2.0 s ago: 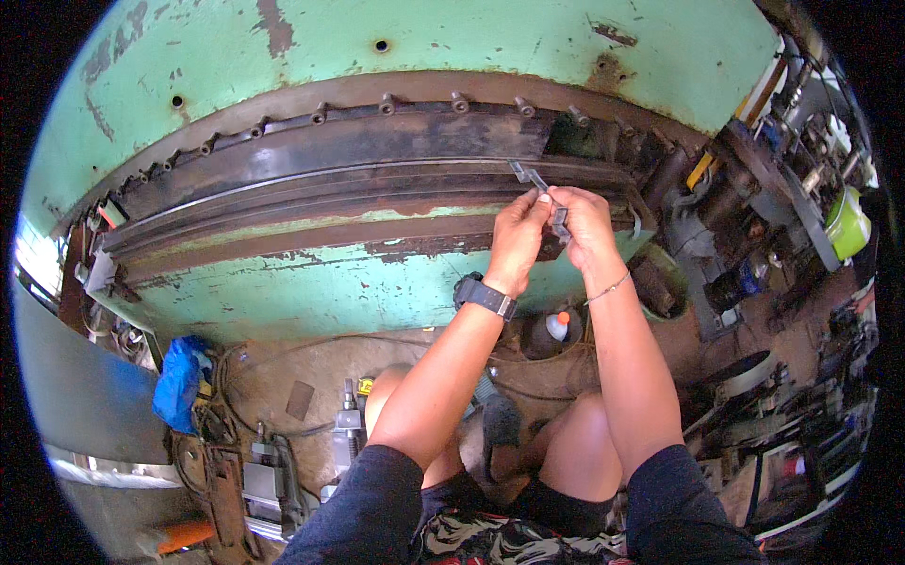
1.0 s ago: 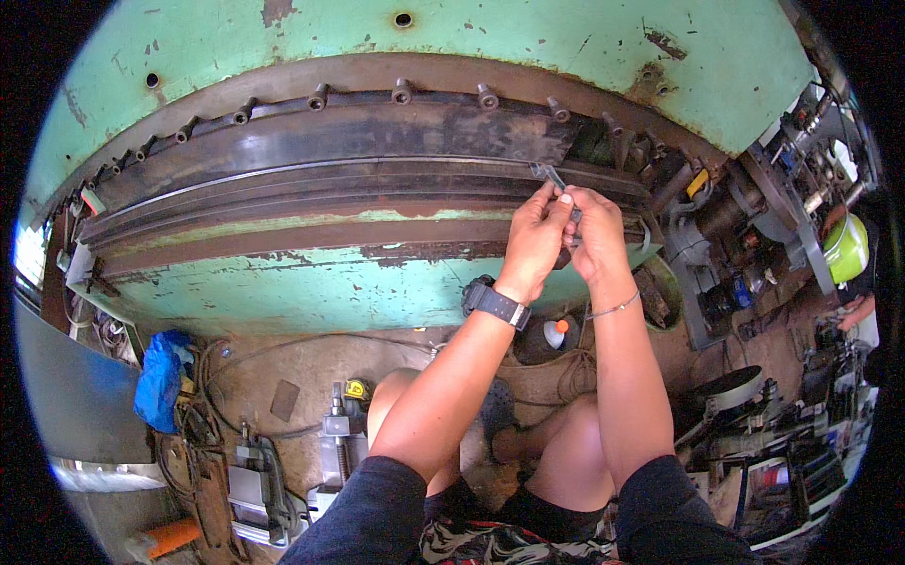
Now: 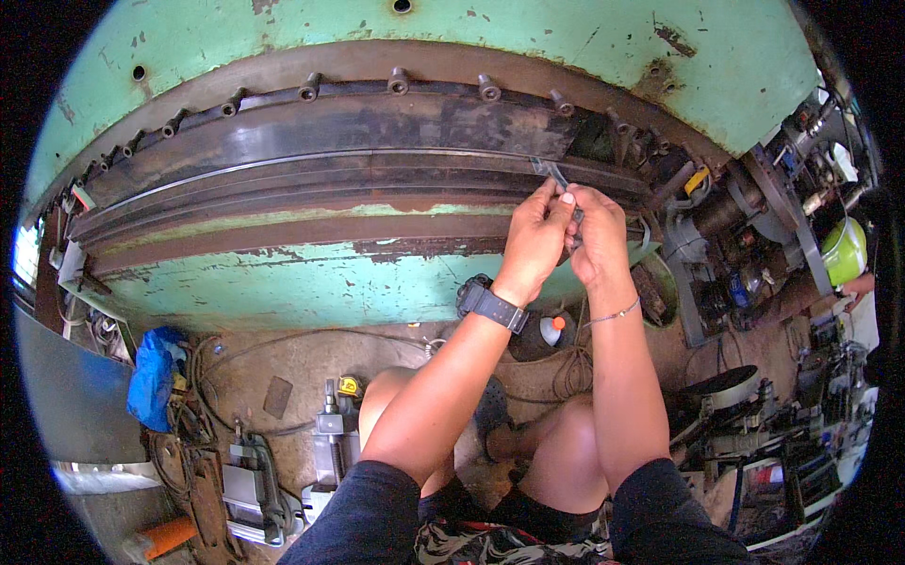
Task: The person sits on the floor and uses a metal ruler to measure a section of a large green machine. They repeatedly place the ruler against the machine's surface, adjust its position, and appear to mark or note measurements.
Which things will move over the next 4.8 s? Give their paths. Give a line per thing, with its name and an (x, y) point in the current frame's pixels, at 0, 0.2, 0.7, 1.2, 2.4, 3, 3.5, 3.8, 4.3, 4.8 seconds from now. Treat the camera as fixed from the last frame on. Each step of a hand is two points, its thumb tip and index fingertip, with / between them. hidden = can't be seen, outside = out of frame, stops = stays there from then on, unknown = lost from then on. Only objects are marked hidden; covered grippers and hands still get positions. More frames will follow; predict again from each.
left hand: (572, 198)/(569, 183) (574, 194)/(567, 180) (574, 194)/(571, 180) (572, 192)/(574, 183) (571, 191)/(573, 180) (574, 191)/(572, 178) (568, 179)/(582, 181) (529, 177)/(543, 180) (496, 167)/(512, 168) (481, 173)/(497, 174)
right hand: (574, 188)/(566, 191) (576, 186)/(568, 189) (576, 183)/(568, 190) (575, 182)/(568, 188) (574, 182)/(567, 188) (574, 180)/(567, 185) (577, 163)/(568, 169) stops

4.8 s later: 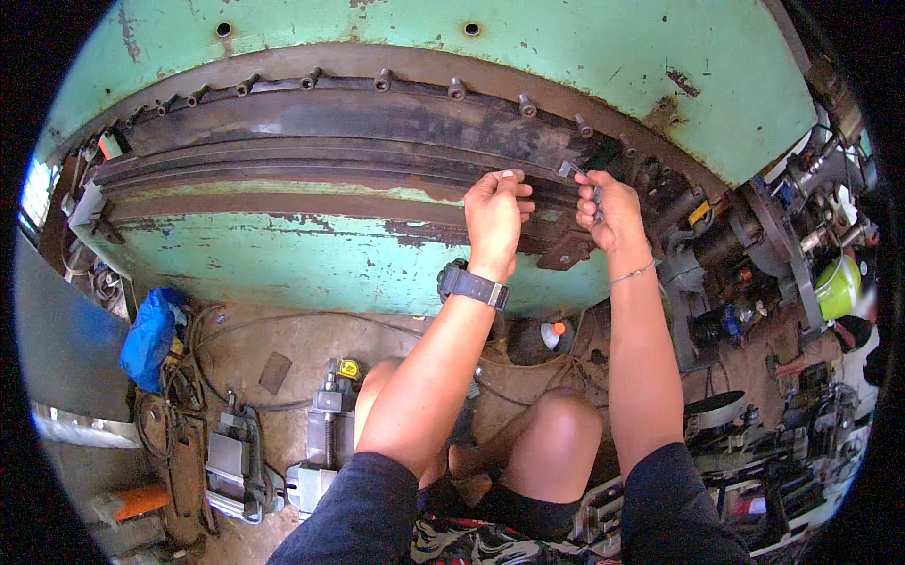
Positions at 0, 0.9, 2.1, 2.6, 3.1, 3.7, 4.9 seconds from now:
bent silver metal strip: (575, 171) (579, 174) (617, 296) (540, 320) (518, 331) (508, 341) (513, 352)
left hand: (509, 173)/(522, 176) (497, 160)/(511, 162) (609, 252)/(611, 262) (553, 239)/(580, 290) (538, 249)/(547, 307) (556, 264)/(550, 292) (542, 316)/(541, 335)
right hand: (590, 171)/(579, 178) (603, 180)/(594, 186) (682, 284)/(679, 298) (598, 355)/(580, 358) (560, 348)/(549, 344) (615, 351)/(576, 349) (547, 389)/(553, 394)

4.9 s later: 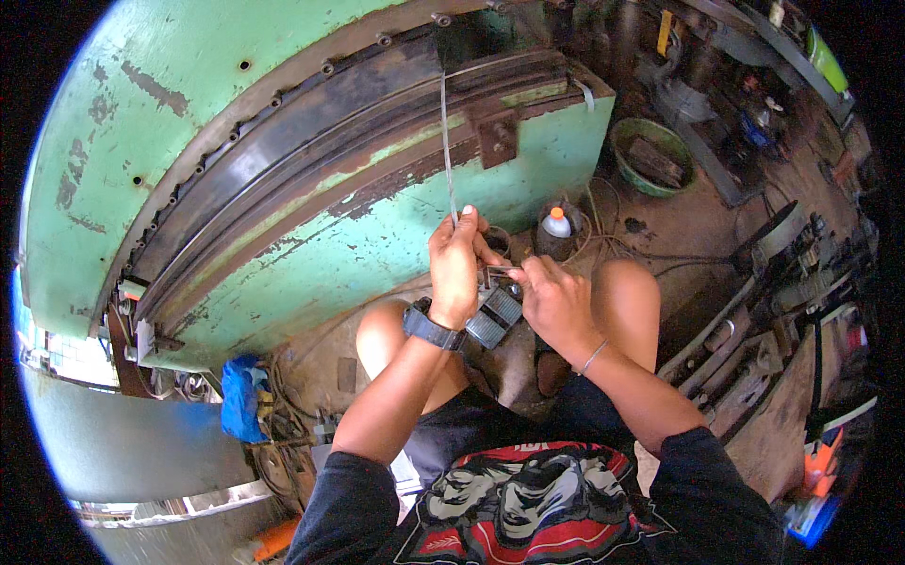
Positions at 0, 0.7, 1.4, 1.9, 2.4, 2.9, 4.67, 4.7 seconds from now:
bent silver metal strip: (461, 254) (466, 268) (467, 270) (465, 274) (464, 280) (460, 265) (470, 268) (469, 262)
left hand: (467, 209)/(483, 226) (445, 208)/(471, 222) (439, 210)/(467, 224) (442, 207)/(469, 225) (442, 215)/(467, 234) (487, 326)/(469, 274) (501, 338)/(489, 324) (501, 337)/(487, 323)
right hand: (519, 274)/(530, 277) (555, 293)/(543, 263) (558, 308)/(563, 292) (561, 307)/(564, 290) (545, 309)/(544, 267) (544, 313)/(540, 270) (528, 320)/(516, 298) (527, 319)/(515, 301)

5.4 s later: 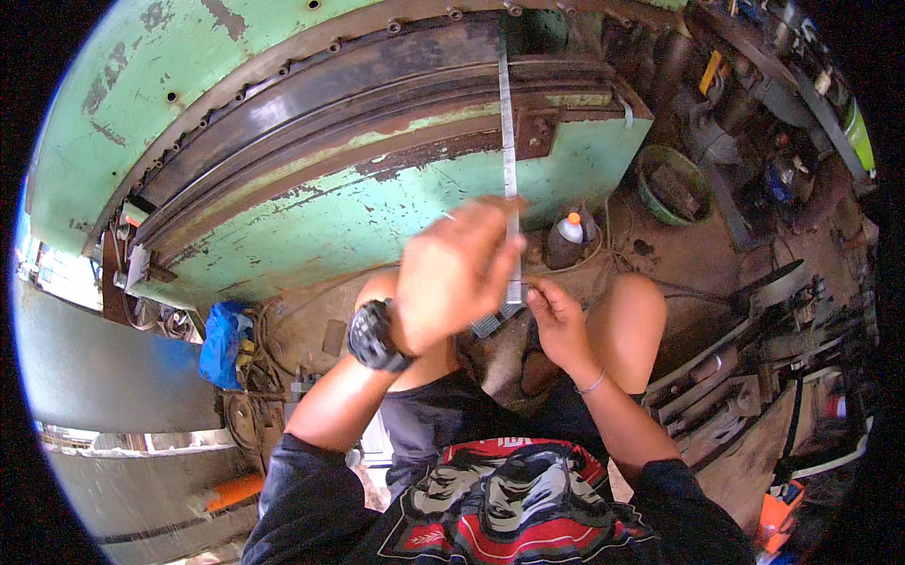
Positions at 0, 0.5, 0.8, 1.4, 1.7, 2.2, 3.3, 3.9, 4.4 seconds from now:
bent silver metal strip: (513, 261) (515, 221) (503, 172) (480, 103) (481, 92) (487, 84) (485, 80) (481, 97) (487, 100)
left hand: (515, 250)/(511, 212) (517, 248)/(514, 238) (502, 186)/(499, 182) (477, 105)/(477, 109) (478, 90)/(473, 96) (484, 89)/(485, 101) (476, 82)/(477, 118) stops
right hand: (528, 293)/(519, 283) (511, 243)/(501, 235) (498, 187)/(490, 186) (488, 108)/(478, 115) (495, 91)/(483, 112) (498, 83)/(488, 97) (489, 79)/(492, 104) (481, 74)/(488, 101) (490, 85)/(497, 109)

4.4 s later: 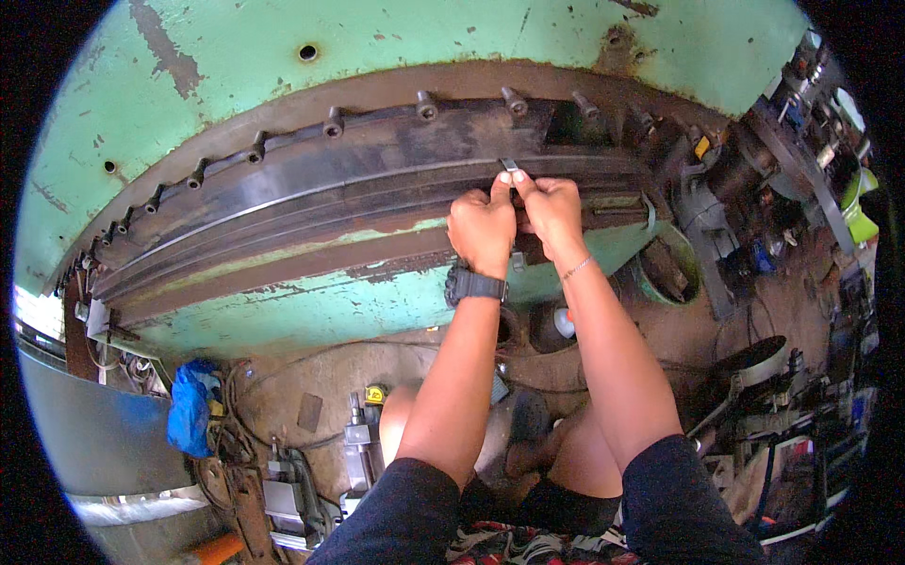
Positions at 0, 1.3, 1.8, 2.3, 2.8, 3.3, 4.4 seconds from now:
bent silver metal strip: (512, 195) (505, 220) stops

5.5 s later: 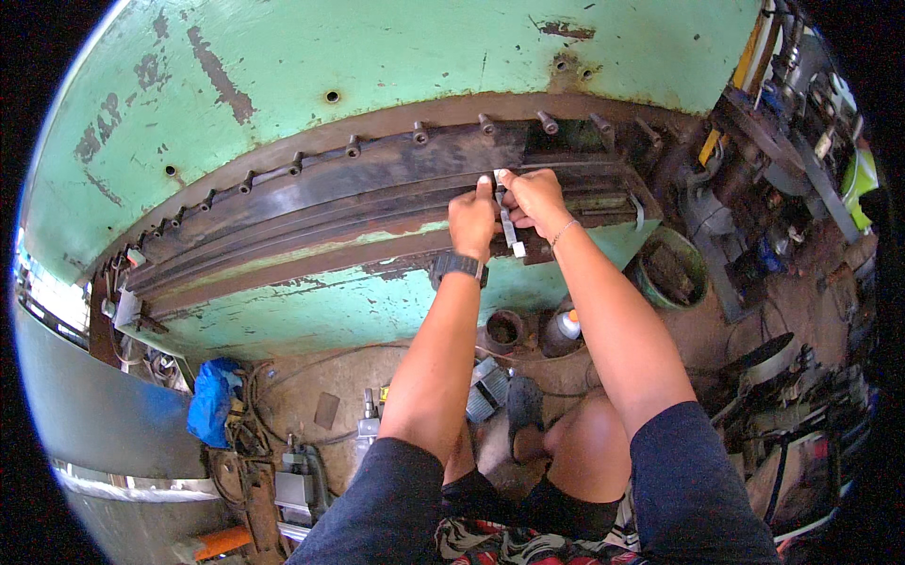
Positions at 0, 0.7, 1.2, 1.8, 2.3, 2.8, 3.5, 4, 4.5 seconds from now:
bent silver metal strip: (505, 215) (515, 216) (516, 220) (514, 216) (515, 215) (516, 215) (518, 214) (522, 209) (529, 230)
left hand: (485, 179)/(494, 206) (483, 216)/(485, 226) (483, 229)/(484, 237) (477, 222)/(479, 229) (480, 223)/(481, 228) (484, 222)/(485, 222) (472, 222)/(474, 224) (480, 222)/(481, 223) (491, 215)/(507, 217)
right hand: (501, 175)/(506, 196) (507, 203)/(510, 204) (508, 205)/(508, 208) (507, 207)/(509, 211) (508, 208)/(508, 211) (510, 207)/(509, 212) (511, 205)/(509, 210) (520, 205)/(517, 210) (547, 238)/(536, 251)

